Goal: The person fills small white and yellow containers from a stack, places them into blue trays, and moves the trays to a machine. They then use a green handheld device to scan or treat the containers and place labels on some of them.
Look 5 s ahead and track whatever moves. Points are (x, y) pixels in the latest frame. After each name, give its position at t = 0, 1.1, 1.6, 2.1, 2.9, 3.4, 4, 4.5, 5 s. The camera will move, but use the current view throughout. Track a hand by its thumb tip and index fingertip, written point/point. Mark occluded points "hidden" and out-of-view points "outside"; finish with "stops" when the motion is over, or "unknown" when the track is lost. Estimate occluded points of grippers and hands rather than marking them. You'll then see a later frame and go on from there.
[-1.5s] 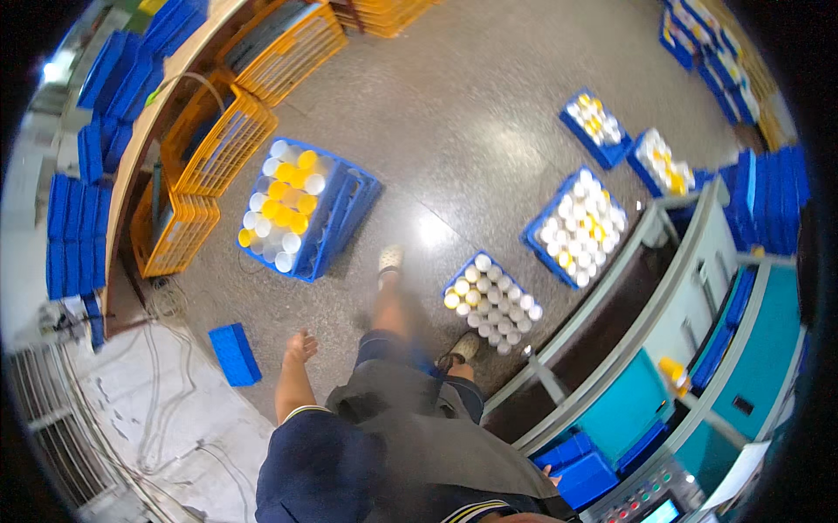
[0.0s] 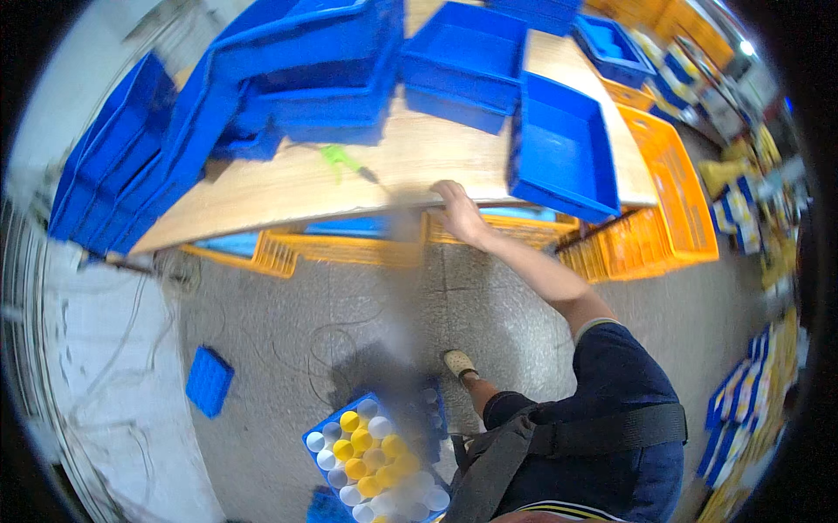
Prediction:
blue tray of white and many yellow cups: (373, 464) (532, 431) (547, 402) (548, 398) (572, 395) (590, 406) (593, 430) (575, 479) (550, 509)
green air blow gun: (340, 160) (547, 390) (564, 375) (501, 365) (586, 384) (625, 409) (620, 390) (551, 462) (500, 507)
left hand: (382, 436)/(380, 435) (563, 435)/(564, 446) (570, 409)/(572, 429) (584, 402)/(581, 411) (583, 400)/(581, 424) (586, 404)/(590, 425) (587, 416)/(593, 432) (587, 441)/(589, 437) (579, 463)/(576, 462)
right hand: (436, 214)/(434, 191) (545, 364)/(531, 349) (553, 351)/(536, 334) (479, 343)/(465, 329) (557, 367)/(533, 355) (593, 387)/(570, 379) (601, 368)/(580, 360) (531, 435)/(517, 417) (484, 479)/(469, 458)

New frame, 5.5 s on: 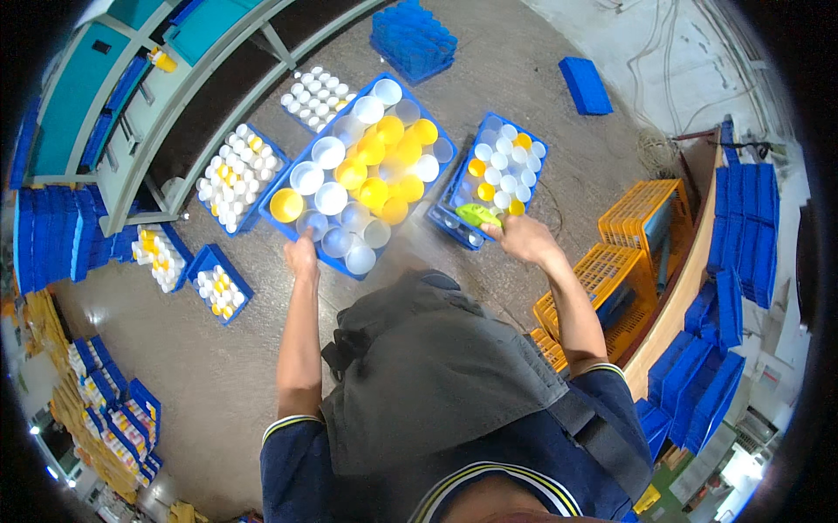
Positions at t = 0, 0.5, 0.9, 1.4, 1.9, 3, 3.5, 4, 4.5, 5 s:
blue tray of white and many yellow cups: (359, 177) (351, 121) (339, 84) (302, 75) (263, 67) (196, 24) stops
blue tray of white and four yellow cups: (501, 170) (501, 170) (501, 170) (501, 170) (501, 170) (501, 170) (498, 174) (507, 159) (478, 198) (460, 253)
green air blow gun: (478, 216) (447, 181) (380, 107) (349, 26) (369, 18) (487, 219) (485, 362) (531, 281) (495, 273) (559, 275)
left hand: (309, 228)/(307, 232) (305, 158)/(301, 167) (295, 109)/(287, 123) (252, 101)/(244, 113) (220, 113)/(224, 116) (374, 204)/(376, 206) (458, 221)/(458, 225) (453, 182)/(448, 183) (409, 223)/(392, 214) (381, 274)/(371, 261)
right hand: (483, 225)/(505, 233) (456, 191)/(477, 192) (382, 115)/(408, 119) (346, 29)/(374, 30) (365, 20)/(391, 23) (467, 221)/(492, 225) (472, 363)/(476, 363) (527, 286)/(524, 282) (496, 295)/(508, 286) (556, 288)/(566, 284)

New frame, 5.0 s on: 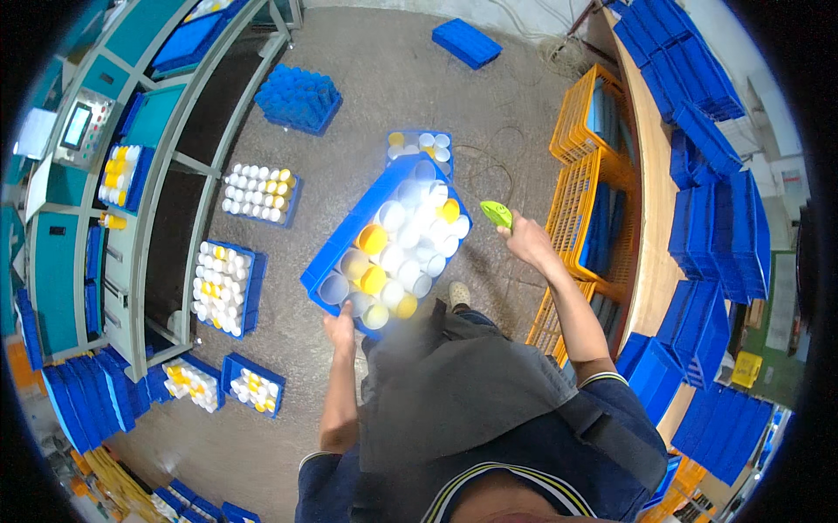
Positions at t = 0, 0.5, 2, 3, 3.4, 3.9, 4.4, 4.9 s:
blue tray of white and four yellow cups: (390, 248) (436, 260) (396, 262) (385, 269) (372, 282) (373, 277) (375, 269) (385, 262)
green air blow gun: (496, 214) (544, 238) (511, 287) (512, 292) (498, 331) (474, 345) (522, 303) (541, 257)
left hand: (349, 303)/(338, 297) (389, 314)/(379, 311) (378, 324)/(360, 328) (368, 335)/(369, 335) (359, 329)/(358, 333) (370, 330)/(352, 342) (361, 332)/(362, 333) (368, 345)/(361, 339)
right hand: (499, 227)/(511, 218) (529, 240)/(534, 227) (502, 272)/(506, 257) (506, 277)/(509, 262) (494, 313)/(498, 299) (471, 316)/(472, 300) (517, 279)/(518, 260) (521, 234)/(526, 217)

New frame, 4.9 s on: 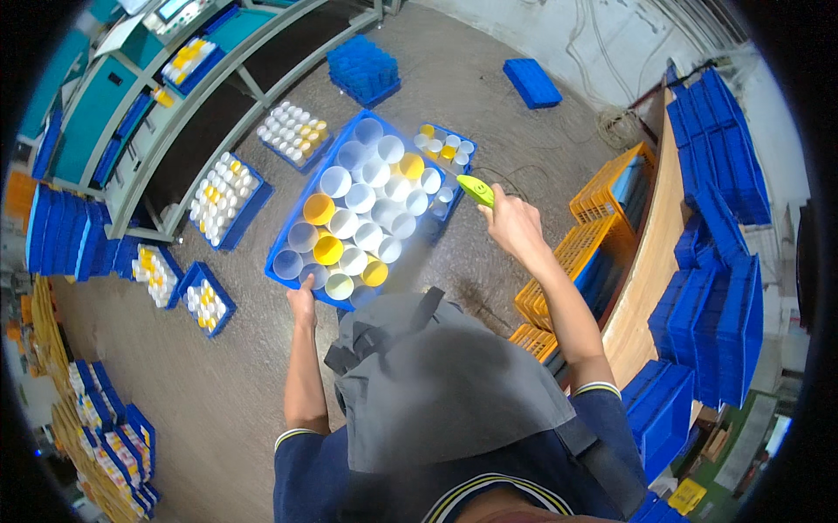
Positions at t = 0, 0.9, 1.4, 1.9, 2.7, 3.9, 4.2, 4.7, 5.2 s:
blue tray of white and four yellow cups: (363, 212) (365, 209) (314, 201) (264, 100) (248, 31) (229, 16) stops
green air blow gun: (477, 191) (508, 202) (639, 300) (639, 300) hidden hidden hidden hidden hidden
left hand: (311, 276)/(309, 270) (311, 268)/(310, 264) (285, 265)/(285, 262) (254, 153)/(257, 153) (255, 39)/(260, 49) (183, 51)/(166, 57) (184, 53)/(172, 58) (287, 23)/(286, 26) outside
right hand: (485, 208)/(496, 196) (509, 223)/(519, 212) (628, 306)/(633, 310) (495, 204)/(504, 197) (443, 128)/(447, 132) (397, 19)/(402, 22) (384, 15)/(391, 17) outside outside

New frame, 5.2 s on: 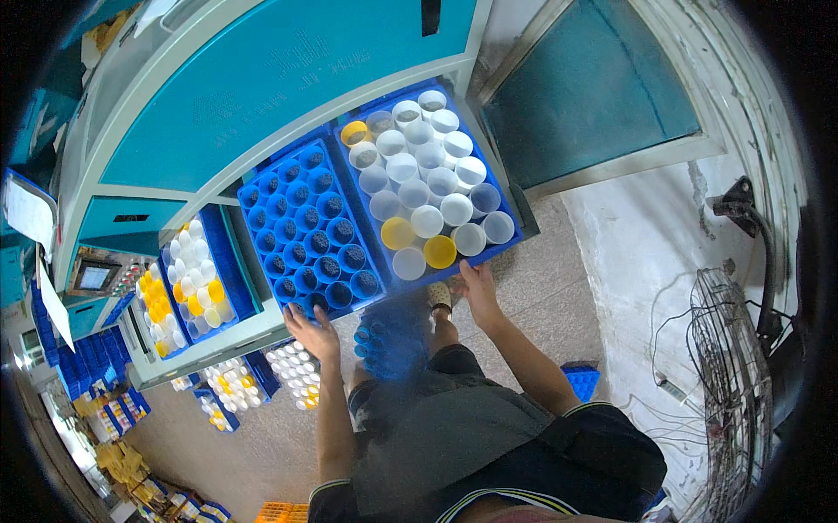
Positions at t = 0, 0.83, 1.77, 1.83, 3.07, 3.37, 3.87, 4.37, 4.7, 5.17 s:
blue tray of white and three yellow cups: (427, 183) (433, 226) stops
white cup with small parts: (364, 156) (391, 193) (384, 385) (385, 391) (350, 219) (376, 201) (385, 199) stops
white cup with small parts: (390, 143) (421, 182) (395, 371) (395, 381) (445, 176) (449, 156) (427, 166) (402, 225) (398, 268) (369, 272)
left hand: (316, 308)/(290, 305) (330, 285)/(304, 279) (410, 400)/(370, 374) (411, 404)/(371, 381) (377, 215)/(344, 211) (399, 201)/(364, 197) (402, 202)/(364, 193) (425, 245)/(385, 219) (418, 285)/(366, 271) (377, 307)/(341, 273)
right hand: (465, 265)/(464, 259) (391, 212)/(405, 197) (406, 410)/(389, 408) (407, 420)/(389, 418) (449, 195)/(440, 155) (453, 171)/(450, 132) (433, 184)/(430, 173) (420, 247)/(407, 236) (388, 228)/(382, 235) (369, 231)/(355, 242)

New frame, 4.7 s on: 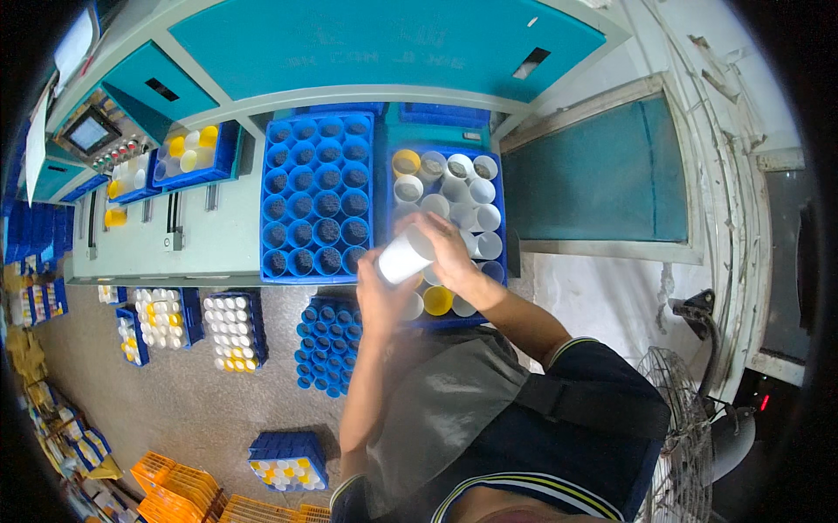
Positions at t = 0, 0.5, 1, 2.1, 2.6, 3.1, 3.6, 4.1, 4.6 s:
white cup with small parts: (406, 255) (384, 246) (429, 205) (421, 147) (360, 212) (312, 381) (292, 474) outside (190, 501)
left hand: (416, 278)/(375, 246) (381, 280)/(370, 234) (417, 228)/(425, 176) (423, 170)/(392, 144) (366, 247)/(330, 222) (340, 382)/(300, 383) (312, 447)/(290, 455) (278, 508)/(272, 518) (227, 478)/(216, 485)
right hand: (420, 214)/(408, 219) (398, 210)/(381, 214) (433, 183)/(417, 176) (456, 123)/(448, 121) (387, 156)/(375, 157) (288, 343)/(288, 360) (267, 501)/(267, 489) outside (200, 502)/(179, 499)

